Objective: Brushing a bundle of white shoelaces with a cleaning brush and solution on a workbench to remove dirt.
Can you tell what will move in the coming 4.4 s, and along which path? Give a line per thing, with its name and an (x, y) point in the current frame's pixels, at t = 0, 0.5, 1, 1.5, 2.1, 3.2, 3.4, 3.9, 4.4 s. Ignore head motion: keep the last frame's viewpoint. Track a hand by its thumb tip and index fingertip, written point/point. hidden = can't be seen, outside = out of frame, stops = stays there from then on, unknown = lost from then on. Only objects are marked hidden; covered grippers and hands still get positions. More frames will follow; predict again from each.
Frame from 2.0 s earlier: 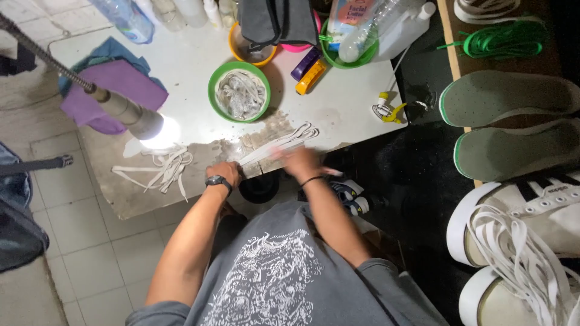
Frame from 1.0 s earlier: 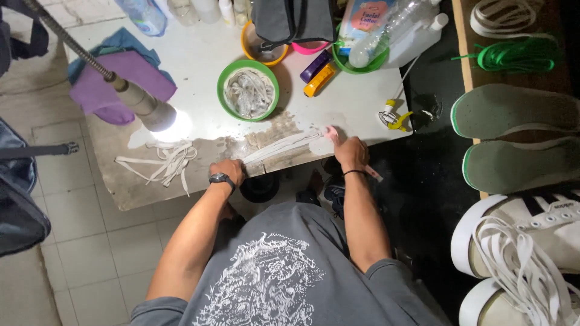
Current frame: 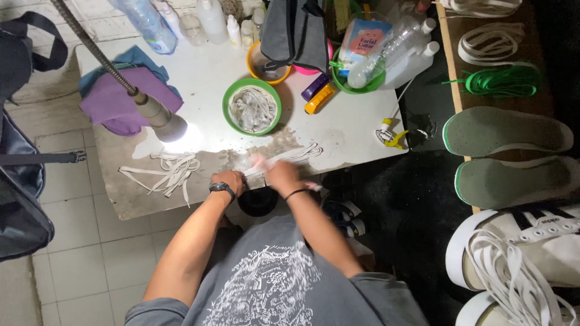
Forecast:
pink cleaning brush: (285, 175) (287, 179) (324, 172) (348, 172) (295, 172) (347, 177) (293, 180) (293, 181) (309, 176)
right hand: (262, 164)/(274, 172) (264, 169)/(280, 176) (302, 160)/(316, 170) (325, 151)/(340, 164) (268, 158)/(279, 173) (324, 157)/(342, 167) (270, 170)/(279, 179) (268, 173)/(282, 180) (285, 160)/(297, 175)

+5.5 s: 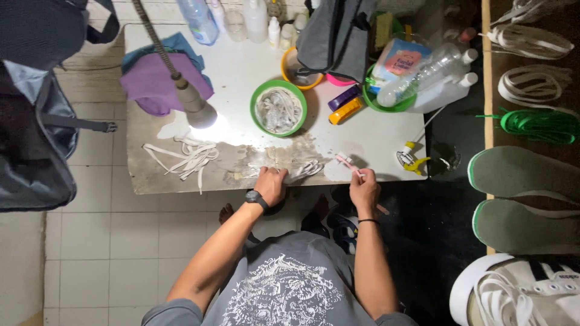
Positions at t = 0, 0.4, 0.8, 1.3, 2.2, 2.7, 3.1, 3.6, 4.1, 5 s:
pink cleaning brush: (361, 179) (355, 170) (355, 159) (351, 152) (351, 160) stops
bundle of white shoelaces: (299, 171) (220, 164) (199, 159) hidden hidden hidden hidden hidden hidden hidden
left hand: (283, 184)/(284, 178) (215, 153)/(217, 151) (211, 146)/(203, 140) (258, 118)/(257, 110) (278, 98)/(276, 94) (265, 110)/(266, 106) (260, 102)/(264, 96) (246, 100)/(257, 89) (278, 103)/(280, 91) (270, 76)/(285, 86)
right hand: (354, 175)/(358, 173) (350, 164)/(355, 164) (348, 156)/(352, 155) (343, 164)/(349, 158) (283, 108)/(288, 99) (280, 96)/(284, 94) (289, 115)/(284, 110) (285, 120)/(286, 116) (278, 81)/(281, 79) (276, 83)/(278, 80)

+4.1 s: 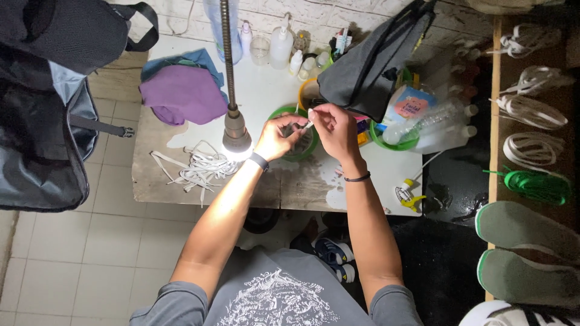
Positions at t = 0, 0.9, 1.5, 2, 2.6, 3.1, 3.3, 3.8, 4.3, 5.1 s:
bundle of white shoelaces: (301, 129) (305, 129) (299, 132) (296, 136) (302, 131) (301, 137) (300, 134) (307, 139) (357, 158) (305, 135)
left hand: (304, 132)/(308, 122) (300, 106)/(311, 117) (308, 135)/(307, 132) (305, 119)/(309, 123) (305, 134)/(309, 112) (306, 136)/(306, 129) (303, 139)/(302, 138) (301, 134)/(303, 134) (299, 135)/(300, 134) (309, 130)/(313, 128)
right hand: (311, 114)/(313, 112) (314, 119)/(315, 115) (302, 118)/(299, 125) (300, 140)/(300, 137) (308, 127)/(305, 127) (304, 131)/(307, 128) (308, 137)/(308, 135) (321, 143)/(322, 151) (438, 201)/(442, 197) (309, 133)/(315, 145)

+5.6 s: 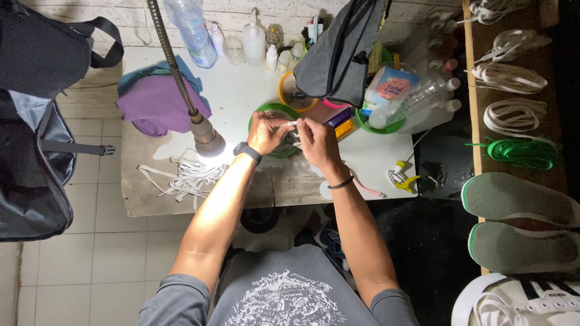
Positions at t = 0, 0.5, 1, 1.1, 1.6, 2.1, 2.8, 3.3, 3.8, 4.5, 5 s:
bundle of white shoelaces: (291, 127) (302, 127) (329, 136) (337, 141) (291, 157) (290, 173) (310, 193) (297, 176) (268, 190) (274, 183) (271, 182)
left hand: (294, 126)/(293, 124) (283, 131)/(282, 128) (274, 134)/(275, 130) (269, 133)/(270, 129) (280, 136)/(283, 131) (288, 150)/(288, 145) (313, 159)/(311, 158) (282, 172)/(280, 169) (268, 184)/(270, 175) (258, 187)/(259, 182) (268, 187)/(269, 183)
right hand: (300, 121)/(306, 140) (322, 120)/(327, 146) (384, 131)/(385, 168) (395, 143)/(394, 176) (302, 173)/(303, 176) (314, 160)/(306, 150) (319, 171)/(324, 174) (312, 179)/(314, 178) (272, 183)/(275, 153) (294, 161)/(297, 160) (278, 189)/(275, 187)

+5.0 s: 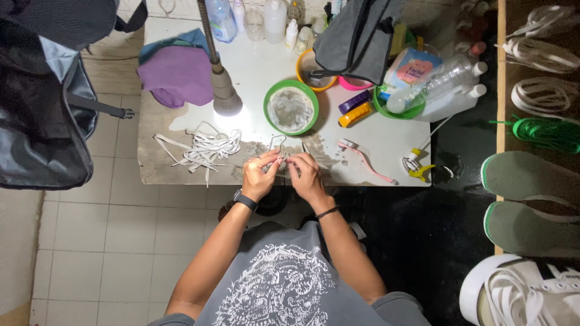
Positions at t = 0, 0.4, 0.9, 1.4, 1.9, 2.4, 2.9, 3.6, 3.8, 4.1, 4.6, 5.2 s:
pink cleaning brush: (366, 163) (366, 163) (366, 163) (366, 163) (366, 163) (366, 163) (366, 163) (366, 163) (366, 163) (366, 163) (367, 159) (303, 184)
bundle of white shoelaces: (285, 156) (291, 160) (297, 163) (294, 164) (293, 167) (298, 158) (269, 165) (337, 162) (323, 171) (303, 161) (308, 166) (310, 165)
left hand: (281, 160)/(282, 157) (285, 163)/(286, 163) (290, 163)/(291, 157) (299, 154)/(301, 151) (304, 157)/(308, 151) (304, 147)/(314, 145) (192, 158)/(196, 155) (321, 165)/(321, 157) (329, 167)/(326, 165) (289, 159)/(288, 164) (278, 173)/(270, 165) (275, 177)/(270, 176)
right hand: (291, 164)/(288, 161) (293, 166)/(299, 164) (324, 171)/(325, 169) (299, 159)/(303, 153) (302, 156)/(297, 150) (296, 156)/(299, 162) (332, 167)/(337, 170) (344, 168)/(350, 166) (295, 179)/(301, 178) (315, 174)/(318, 172) (356, 156)/(370, 149) (297, 173)/(296, 175)

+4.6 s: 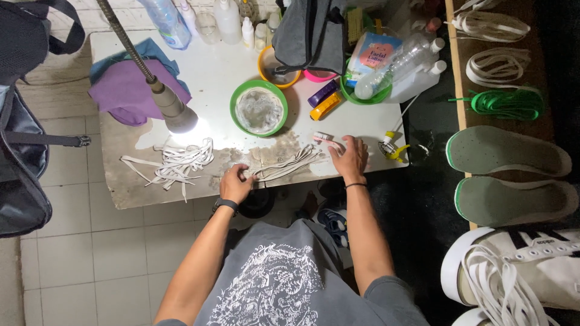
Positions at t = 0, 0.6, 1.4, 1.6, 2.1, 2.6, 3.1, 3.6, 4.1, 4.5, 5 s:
pink cleaning brush: (343, 150) (280, 182) (291, 178) (343, 168) (315, 174) (320, 186) (353, 181) (322, 178) (307, 187) (308, 183) (345, 170)
left hand: (256, 178)/(247, 170) (254, 181)/(249, 181) stops
right hand: (331, 148)/(344, 139) (274, 175)/(274, 177) (271, 172)/(276, 176) (327, 153)/(335, 166) (294, 164)/(297, 175) (302, 175)/(305, 183) (334, 163)/(343, 175) (301, 156)/(301, 175) (287, 179)/(293, 187) (286, 171)/(292, 180) (328, 153)/(336, 165)

